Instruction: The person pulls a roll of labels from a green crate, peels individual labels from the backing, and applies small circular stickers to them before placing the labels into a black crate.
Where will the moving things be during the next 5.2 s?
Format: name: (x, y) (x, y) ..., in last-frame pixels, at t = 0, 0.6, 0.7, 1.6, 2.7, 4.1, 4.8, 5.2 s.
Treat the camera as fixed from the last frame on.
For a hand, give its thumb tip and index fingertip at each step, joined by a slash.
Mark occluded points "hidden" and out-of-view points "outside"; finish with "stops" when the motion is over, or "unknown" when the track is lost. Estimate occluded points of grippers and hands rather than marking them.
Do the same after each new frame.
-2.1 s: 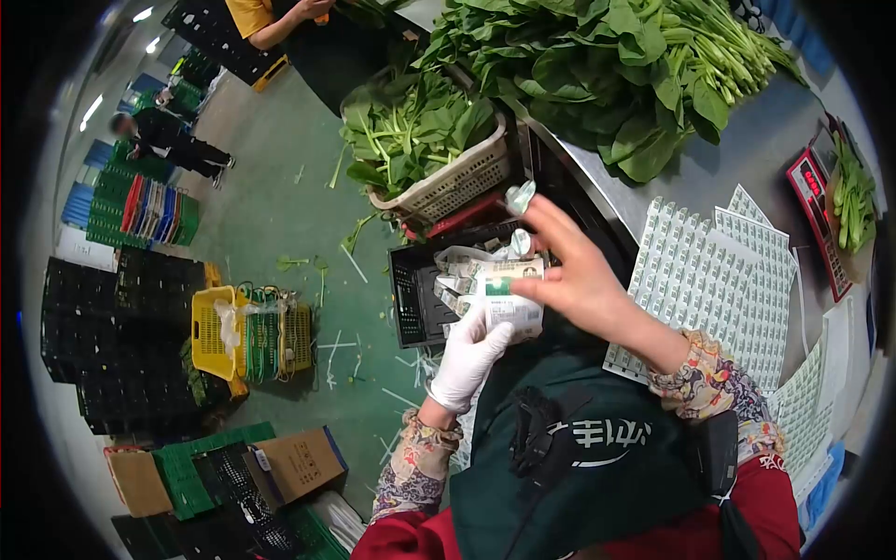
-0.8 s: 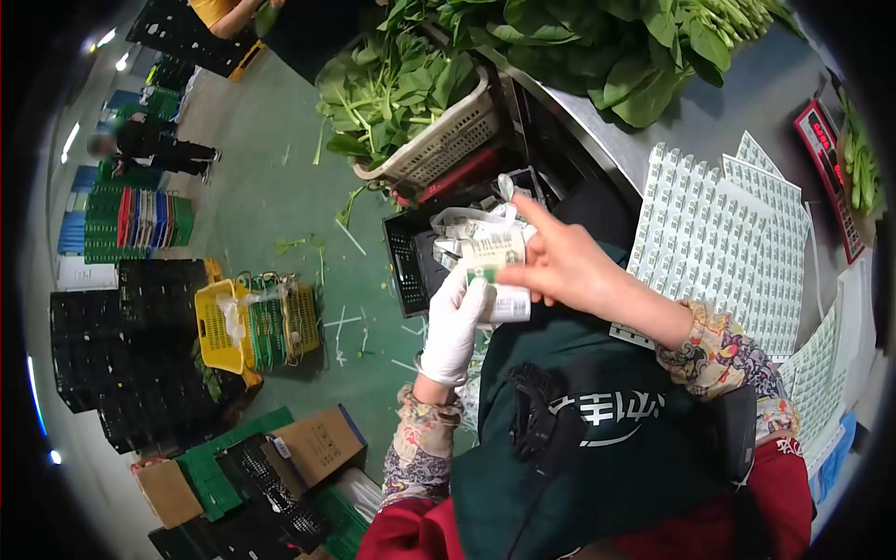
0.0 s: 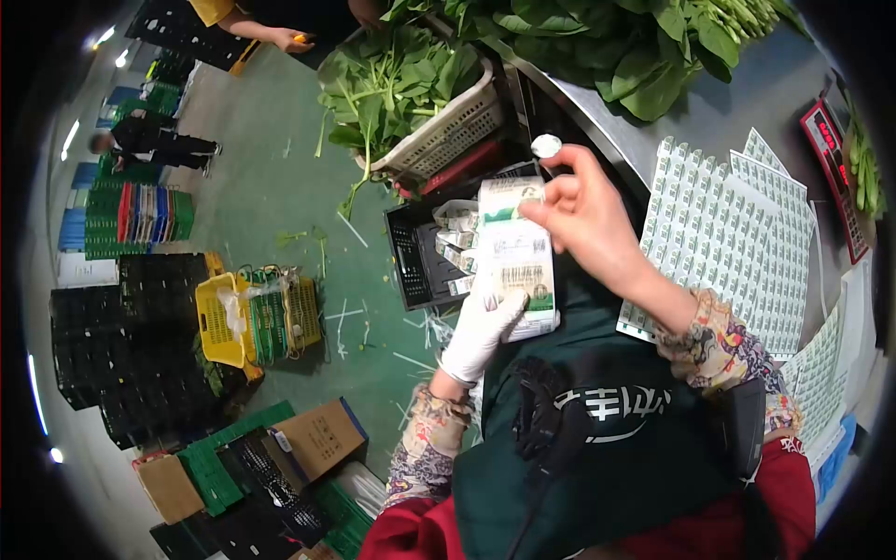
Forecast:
strip of green and white product labels: (518, 262) (515, 266) (511, 276) (566, 199) (507, 241) (521, 251) (499, 243) (504, 256)
sheet of round stickers: (703, 249) (703, 249) (717, 263) (704, 269) (689, 260) stops
small round stickers: hidden hidden hidden hidden (495, 155) (547, 123) (531, 183) hidden
left hand: (505, 276)/(518, 264) (487, 251)/(508, 256) (489, 248)/(502, 262) (666, 178)/(667, 169) (467, 247)/(477, 220) (512, 281)/(521, 263) (487, 269)/(508, 266) (488, 263)/(507, 258)
right hand: (526, 220)/(540, 188) (593, 229)/(607, 222) (659, 161)/(663, 145) (714, 170)/(721, 169) (546, 221)/(511, 175) (533, 218)/(548, 137) (532, 218)/(538, 190) (521, 256)/(530, 213)

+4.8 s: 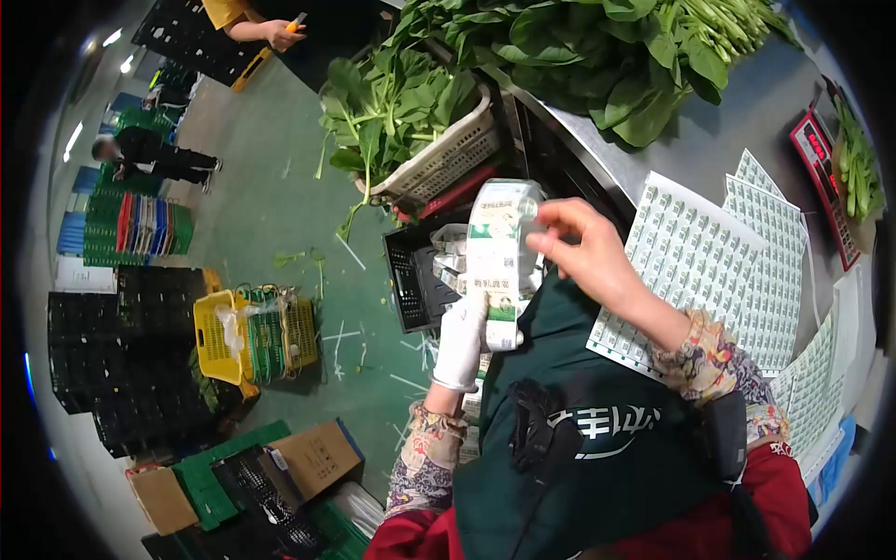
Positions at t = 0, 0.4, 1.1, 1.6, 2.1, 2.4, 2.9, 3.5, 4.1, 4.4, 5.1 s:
strip of green and white product labels: (498, 269) (503, 281) (496, 283) (305, 156) (570, 244) (559, 311) hidden hidden hidden hidden hidden
sheet of round stickers: (679, 277) (679, 277) (679, 277) (682, 289) (670, 296) (668, 267) (667, 279) (712, 291) (711, 272) (689, 287) (701, 292)
left hand: (487, 293)/(507, 290) (487, 288)/(506, 283) (465, 267)/(483, 268) (252, 68)/(262, 68) (572, 238)/(557, 189) (580, 232)/(576, 209) (580, 232)/(582, 212) (656, 198)/(654, 197) (655, 190)/(657, 203) (663, 195)/(664, 195) (668, 198)/(670, 193)
right hand: (530, 245)/(536, 218) (519, 281)/(528, 240) (538, 285)/(558, 290) (683, 204)/(694, 185) (653, 224)/(659, 220) (725, 208)/(738, 176) (765, 257)/(753, 230) (799, 274)/(799, 272) (794, 251)/(791, 259) (788, 221)/(778, 209) (752, 233)/(744, 218)

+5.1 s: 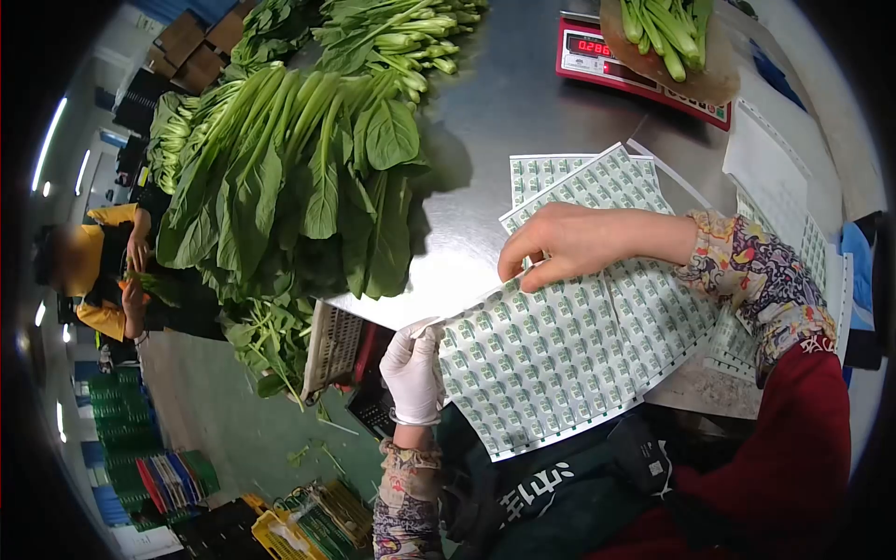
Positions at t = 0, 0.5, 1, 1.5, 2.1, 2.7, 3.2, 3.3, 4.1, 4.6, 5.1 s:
strip of green and white product labels: hidden hidden hidden hidden hidden (389, 426) (369, 481) (372, 490) (357, 470) (372, 479) (362, 468)
sheet of round stickers: (539, 361) (547, 359) (542, 356) (537, 357) (539, 353) (516, 314) stops
small round stickers: hidden hidden hidden hidden hidden (364, 370) (336, 425) (331, 450) (318, 423) (327, 458) (320, 423)
left hand: (429, 333)/(431, 322) (441, 340)/(441, 328) (431, 326)/(441, 327) (424, 330)/(434, 331) (431, 321)/(442, 319) (317, 412)/(314, 380) (361, 491)/(373, 486) (352, 490)/(367, 486) (367, 484)/(370, 465) (356, 469)/(369, 465) (367, 472)/(376, 461)
right hand: (531, 291)/(515, 280) (546, 305)/(532, 291) (533, 286)/(510, 268) (571, 269)/(570, 260) (516, 280)/(521, 256) (436, 410)/(374, 381) (376, 446)/(341, 435) (378, 468)/(342, 449) (347, 457)/(319, 414) (374, 487)/(329, 450) (358, 459)/(324, 411)

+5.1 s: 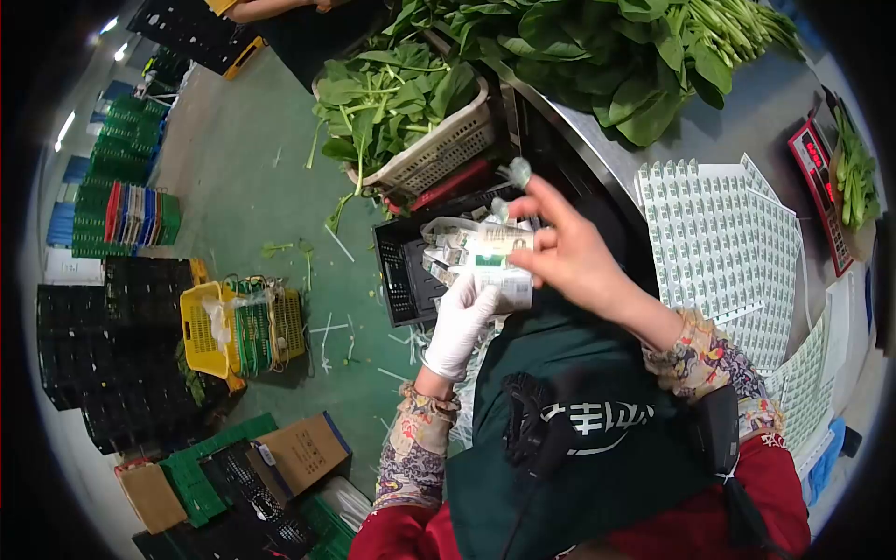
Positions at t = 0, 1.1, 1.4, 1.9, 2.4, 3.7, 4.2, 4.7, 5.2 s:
strip of green and white product labels: (498, 270) (496, 275) (500, 279) (515, 280) (557, 220) (560, 227) (533, 257) (506, 305) (490, 285)
sheet of round stickers: (697, 245) (697, 245) (697, 245) (697, 245) (698, 258) (705, 276) stops
small round stickers: (512, 185) (513, 222) hidden hidden hidden hidden hidden hidden hidden
small round stickers: hidden hidden hidden hidden hidden (738, 156) (528, 183) (475, 218) (502, 188)
left hand: (493, 280)/(505, 276) (487, 280)/(499, 269) (485, 279)/(500, 277) (496, 268)/(508, 279) (629, 241)/(609, 186) (643, 173)/(633, 160) (476, 241)/(473, 213) (484, 274)/(495, 274) (479, 277)/(493, 273)
right hand: (520, 255)/(528, 177) (514, 273)/(526, 227) (519, 266)/(525, 281) (644, 210)/(644, 205) (708, 188)/(702, 179) (743, 156)/(731, 131) (573, 244)/(544, 195) (515, 304)/(479, 236) (516, 276)/(507, 195)

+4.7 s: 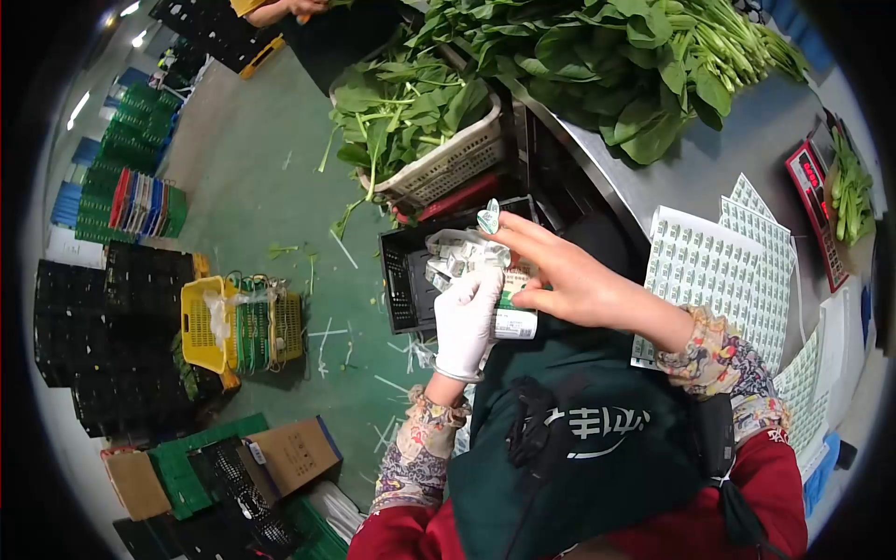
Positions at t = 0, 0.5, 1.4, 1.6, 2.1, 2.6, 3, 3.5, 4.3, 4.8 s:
strip of green and white product labels: (512, 304) (498, 285) (500, 295) (506, 299) (516, 273) (510, 276) (512, 269) (511, 274) (608, 290) (614, 267)
sheet of round stickers: (700, 287) (700, 287) (700, 287) (700, 287) (700, 287) (700, 287) (700, 287) (700, 287) (664, 305) (666, 288)
small round stickers: (489, 220) (514, 194) (511, 226) (500, 246) (529, 213) (536, 216) (542, 219) hidden hidden hidden
left hand: (493, 275)/(502, 276) (487, 278)/(500, 276) (479, 275)/(497, 272) (489, 275)/(501, 270) (502, 289)/(513, 283) (496, 279)/(505, 279) (507, 288)/(520, 283) (490, 266)/(508, 267) (642, 238)/(638, 202) (619, 215)/(619, 207)
right hand: (522, 301)/(492, 236) (524, 275)/(519, 201) (515, 295)/(514, 236) (510, 309)/(507, 246) (535, 234)/(538, 218) (519, 283)/(533, 257) (540, 240)/(544, 237) (586, 276)/(606, 281) (675, 232)/(679, 233) (742, 245)/(737, 214)

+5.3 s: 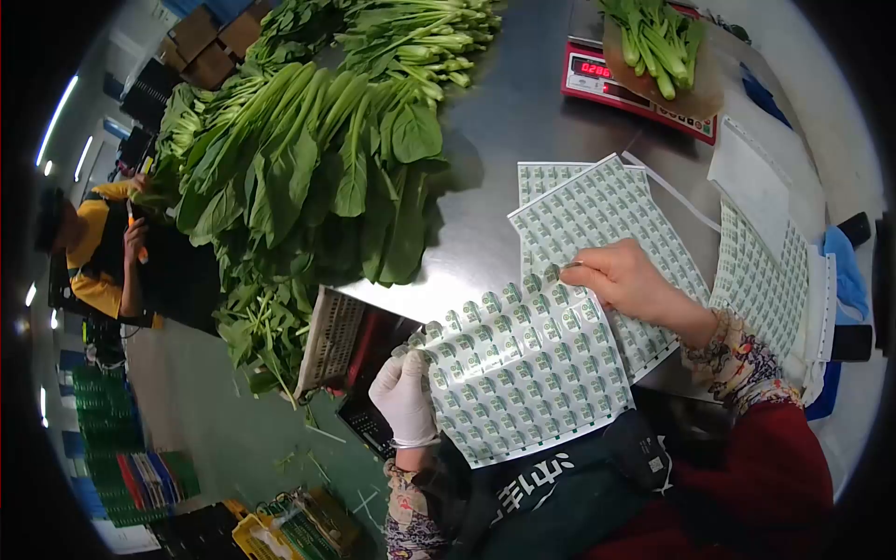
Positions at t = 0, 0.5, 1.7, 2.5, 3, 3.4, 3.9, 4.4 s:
strip of green and white product labels: (407, 395) (403, 372) (376, 450) (366, 454) (372, 461) (361, 450) (355, 446) (371, 455)
sheet of round stickers: (524, 367) (541, 339) (532, 319) stops
small round stickers: hidden hidden (317, 411) (312, 394) (321, 431) (330, 423) (313, 377) hidden
left hand: (416, 353)/(423, 357) (452, 317)/(457, 315) (361, 465)/(371, 452) (376, 459)/(378, 444) (361, 451)/(366, 439) (363, 455)/(374, 448) (357, 462)/(357, 444) (350, 452)/(359, 443)
right hand: (566, 277)/(582, 283) (535, 268)/(536, 242) (371, 413)/(334, 405) (340, 437)/(307, 380) (380, 469)/(323, 430) (370, 467)/(340, 418) (348, 435)/(329, 384) (373, 466)/(377, 447)

